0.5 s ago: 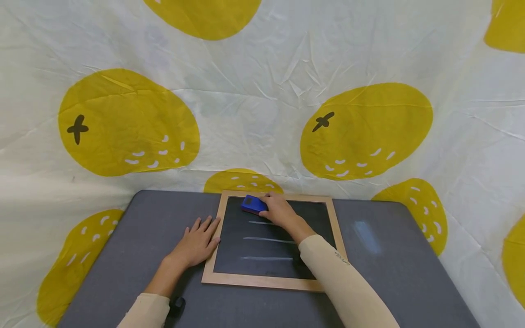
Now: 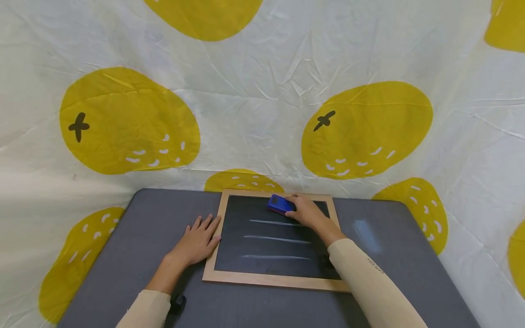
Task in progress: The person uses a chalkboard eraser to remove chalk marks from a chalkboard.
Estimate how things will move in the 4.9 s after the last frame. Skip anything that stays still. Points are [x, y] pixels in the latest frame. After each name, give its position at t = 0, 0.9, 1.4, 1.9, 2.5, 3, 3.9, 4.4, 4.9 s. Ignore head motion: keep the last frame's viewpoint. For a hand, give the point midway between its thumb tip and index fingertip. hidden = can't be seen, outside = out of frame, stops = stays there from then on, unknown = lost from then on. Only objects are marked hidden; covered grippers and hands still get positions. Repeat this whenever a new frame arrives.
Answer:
blue chalkboard eraser: [282, 206] [311, 210] [311, 220] [312, 228] [289, 225] [262, 220] [237, 220] [261, 223] [294, 224]
right hand: [290, 206] [320, 211] [321, 222] [321, 230] [297, 227] [269, 222] [244, 220] [268, 223] [302, 226]

